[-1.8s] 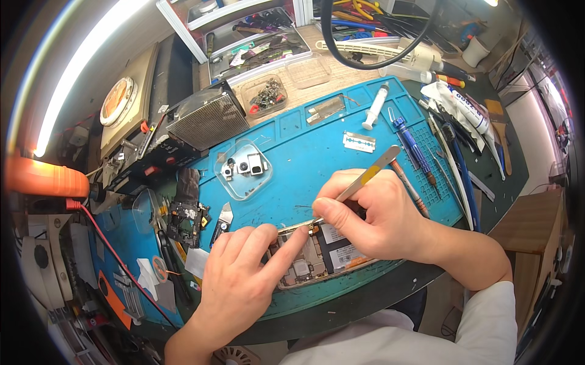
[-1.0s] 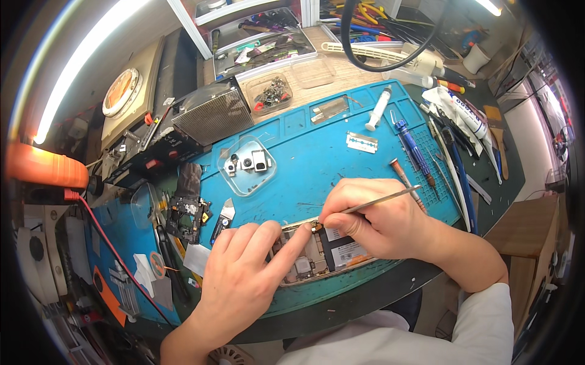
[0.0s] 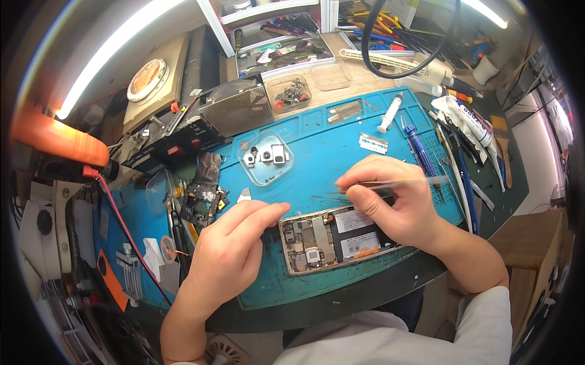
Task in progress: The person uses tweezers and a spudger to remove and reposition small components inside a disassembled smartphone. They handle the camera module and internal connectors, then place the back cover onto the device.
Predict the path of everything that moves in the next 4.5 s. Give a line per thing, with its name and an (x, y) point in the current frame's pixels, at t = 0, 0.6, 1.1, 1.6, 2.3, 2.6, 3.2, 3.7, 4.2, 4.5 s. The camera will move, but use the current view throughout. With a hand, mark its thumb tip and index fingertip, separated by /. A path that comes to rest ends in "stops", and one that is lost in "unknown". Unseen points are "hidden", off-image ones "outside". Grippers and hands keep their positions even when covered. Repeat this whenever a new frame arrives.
metal tweezers with yellow band: (391, 183) (394, 183) (358, 141) (375, 123) (379, 122) (374, 126) (345, 157) (342, 152) (308, 140) (309, 128)
rectangular silver periscope camera module: (278, 153) (278, 153) (278, 153) (278, 153) (268, 146) (249, 142) (279, 188) (296, 182) (269, 150) (264, 142)
left hand: (254, 234)/(284, 207) (201, 183)/(207, 182) (237, 183)/(232, 157) (260, 163)/(260, 115) (262, 159)/(256, 103) (249, 154)/(238, 109) (283, 197)/(271, 163) (281, 187)/(276, 157) (256, 155)/(253, 137) (254, 157)/(251, 135)
right hand: (344, 197)/(341, 186) (358, 172)/(359, 152) (320, 146)/(318, 137) (348, 126)/(345, 118) (353, 120)/(351, 115) (347, 129)/(345, 122) (316, 181)/(306, 171) (308, 176)/(299, 171) (283, 160)/(283, 143) (273, 147)/(269, 134)

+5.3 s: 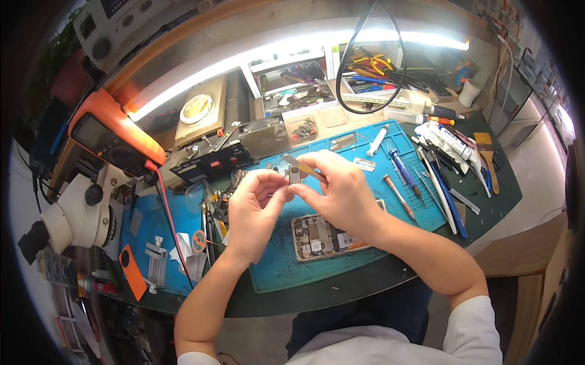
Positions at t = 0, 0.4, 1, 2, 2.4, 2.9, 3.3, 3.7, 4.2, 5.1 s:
metal tweezers with yellow band: (313, 172) (329, 214) (331, 224) (328, 225) (329, 225) (328, 226) (327, 226) (327, 227) (329, 229) (353, 218)
rectangular silver periscope camera module: (294, 175) (318, 225) (321, 233) (319, 235) (319, 236) (318, 235) stops
left hand: (287, 189)/(282, 180) (285, 227)/(286, 212) (289, 234)/(292, 217) (296, 266)/(305, 238) (297, 267)/(307, 240) (295, 265)/(308, 239) (295, 261)/(307, 238) (294, 258)/(307, 238) (290, 259)/(306, 237) (289, 261)/(304, 238)
right hand: (292, 188)/(295, 161) (321, 239)/(320, 216) (327, 250)/(323, 223) (325, 246)/(326, 226) (326, 244)/(326, 226) (324, 243)/(327, 226) (325, 244)/(330, 229) (325, 244)/(329, 229) (324, 243)/(321, 225) (320, 231)/(322, 231)

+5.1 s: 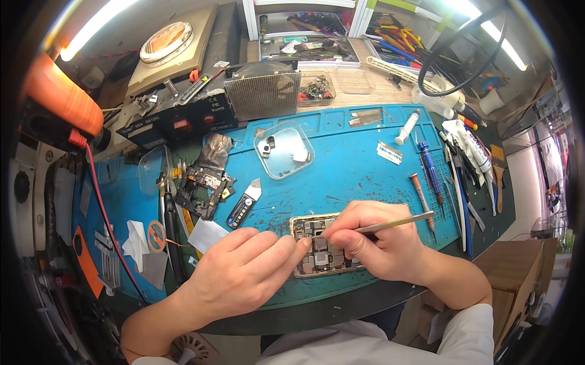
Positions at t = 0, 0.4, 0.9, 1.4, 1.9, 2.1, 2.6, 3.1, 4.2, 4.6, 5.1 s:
metal tweezers with yellow band: (375, 227) (372, 228) (373, 227) (386, 188) (391, 156) (331, 151) (311, 147) (346, 125) (342, 142) (341, 143) (342, 136)
square camera module with round lens: (300, 155) (300, 155) (300, 155) (300, 155) (300, 155) (300, 155) (304, 150) (308, 144) (297, 134) (299, 135) (306, 131)
left hand: (277, 267)/(300, 240) (279, 266)/(300, 240) (275, 268)/(298, 240) (268, 265)/(300, 241) (271, 265)/(303, 239) (277, 259)/(303, 238) (288, 258)/(305, 238) (292, 254)/(305, 241) (296, 141)/(300, 121) (290, 138)/(299, 126) (289, 137)/(295, 127)
right hand: (329, 241)/(328, 238) (326, 240)/(326, 237) (323, 241)/(325, 235) (360, 186)/(342, 195) (337, 155)/(332, 135) (315, 134)/(304, 121) (301, 154)/(305, 137) (308, 135)/(322, 116) (307, 138)/(313, 113) (308, 142)/(312, 113) (312, 134)/(317, 106)

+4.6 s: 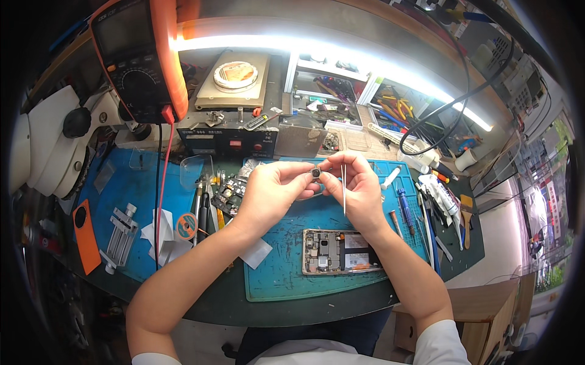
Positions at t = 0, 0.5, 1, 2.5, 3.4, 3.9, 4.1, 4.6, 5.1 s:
metal tweezers with yellow band: (344, 182) (344, 179) (342, 179) (353, 234) (344, 272) (344, 270) (346, 274) (367, 289) (355, 303)
square camera module with round lens: (316, 172) (320, 171) (316, 172) (326, 229) (319, 266) stops
left hand: (309, 174)/(314, 167) (306, 174)/(310, 168) (309, 180)/(312, 166) (310, 229)/(313, 223) (313, 272)/(314, 261) (303, 274)/(301, 266) (298, 278)/(294, 268) (303, 272)/(303, 262) (301, 274)/(303, 265)
right hand: (321, 178)/(326, 158) (323, 174)/(329, 155) (320, 175)/(326, 156) (329, 239)/(334, 218) (330, 270)/(329, 258) (334, 269)/(333, 263) (336, 270)/(337, 264) (343, 291)/(345, 266) (335, 300)/(337, 287)

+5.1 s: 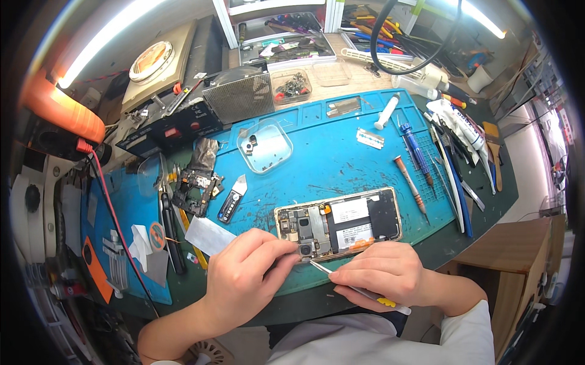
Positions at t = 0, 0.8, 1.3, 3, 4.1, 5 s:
left hand: (292, 258)/(290, 249) (290, 264)/(291, 252) (289, 270)/(297, 256) (279, 276)/(297, 261) (275, 286)/(301, 264) (275, 286)/(301, 264)

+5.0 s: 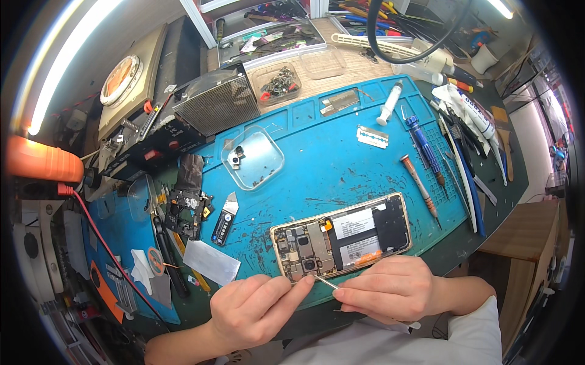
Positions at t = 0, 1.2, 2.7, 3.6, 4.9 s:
left hand: (280, 299)/(305, 279) (291, 270)/(291, 267) (293, 278)/(297, 270) (283, 295)/(304, 278) (283, 300)/(303, 277)

